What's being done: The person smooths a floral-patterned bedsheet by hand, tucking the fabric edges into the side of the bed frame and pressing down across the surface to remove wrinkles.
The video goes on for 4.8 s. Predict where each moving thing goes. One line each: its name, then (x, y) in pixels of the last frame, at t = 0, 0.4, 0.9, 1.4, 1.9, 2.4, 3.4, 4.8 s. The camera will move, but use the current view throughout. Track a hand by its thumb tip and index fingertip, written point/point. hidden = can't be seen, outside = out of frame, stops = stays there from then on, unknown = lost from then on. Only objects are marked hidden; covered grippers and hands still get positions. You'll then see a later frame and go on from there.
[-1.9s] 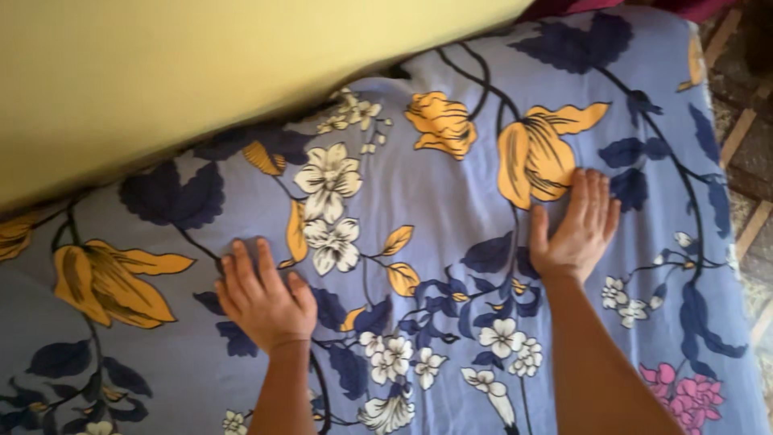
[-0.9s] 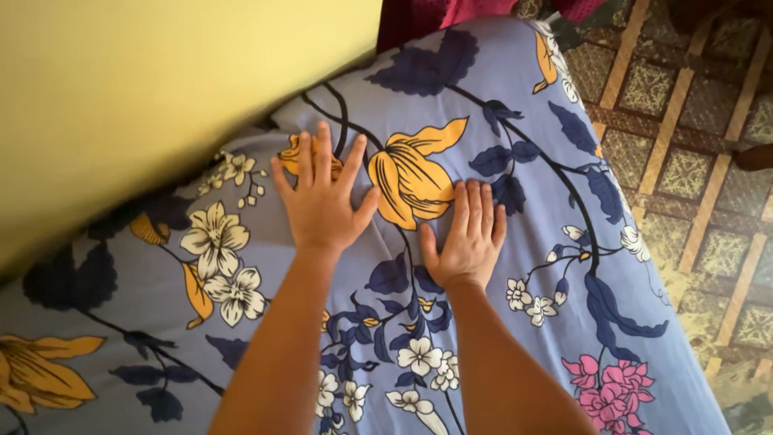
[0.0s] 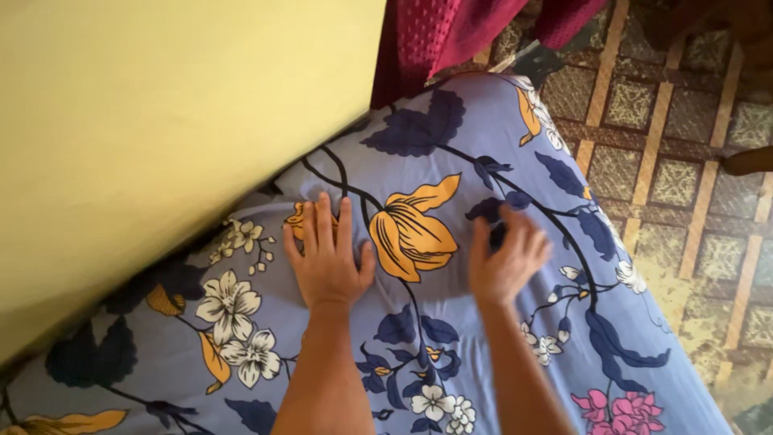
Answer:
right hand: (479, 222)/(503, 209) (529, 185)/(539, 189) (499, 142)/(516, 135) (413, 111)/(421, 100) (453, 74)/(458, 51) (459, 70)/(483, 63) (481, 129)/(480, 104) (520, 155)/(548, 127)

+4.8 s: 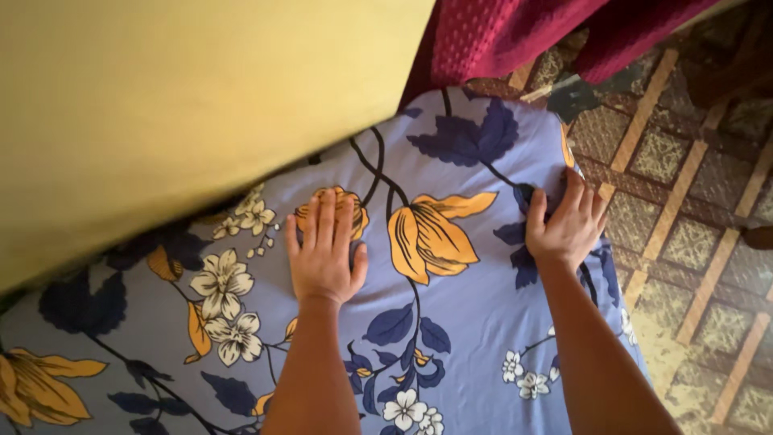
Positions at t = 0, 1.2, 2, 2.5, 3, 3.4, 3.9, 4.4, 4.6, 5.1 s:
blue floral bedsheet: (360, 302) (369, 284) (392, 245) (388, 252) (395, 249) (411, 217) (416, 223) (407, 252) (410, 260) (406, 264)
left hand: (359, 243)/(346, 197) (452, 158)/(425, 138) stops
right hand: (538, 190)/(572, 168) (536, 190)/(574, 166) (543, 124)/(557, 128) (449, 129)/(448, 131) (471, 90)/(471, 84) (504, 112)/(498, 87) (529, 157)/(551, 111) (564, 142)/(572, 125) (539, 188)/(566, 145) (529, 203)/(564, 154)

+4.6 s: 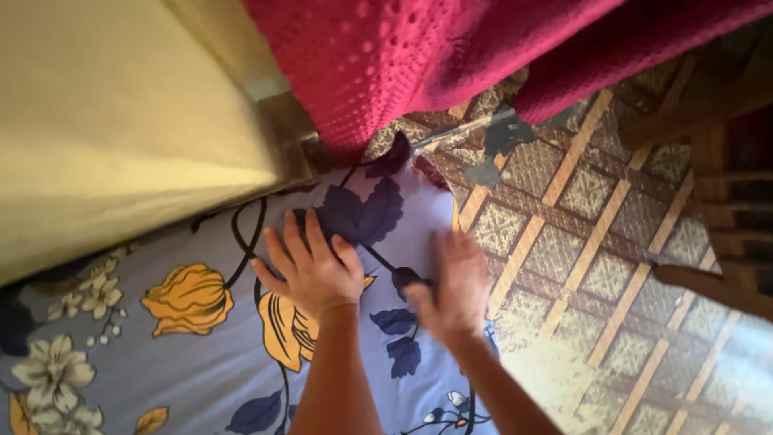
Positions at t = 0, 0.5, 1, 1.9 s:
blue floral bedsheet: (266, 356) (263, 359) (230, 379) (220, 402)
left hand: (333, 235)/(308, 212) (333, 237)/(310, 212) (335, 295)/(311, 261) outside
right hand: (424, 272)/(453, 229) (414, 284)/(449, 240) (414, 286)/(453, 243) (415, 279)/(454, 243)

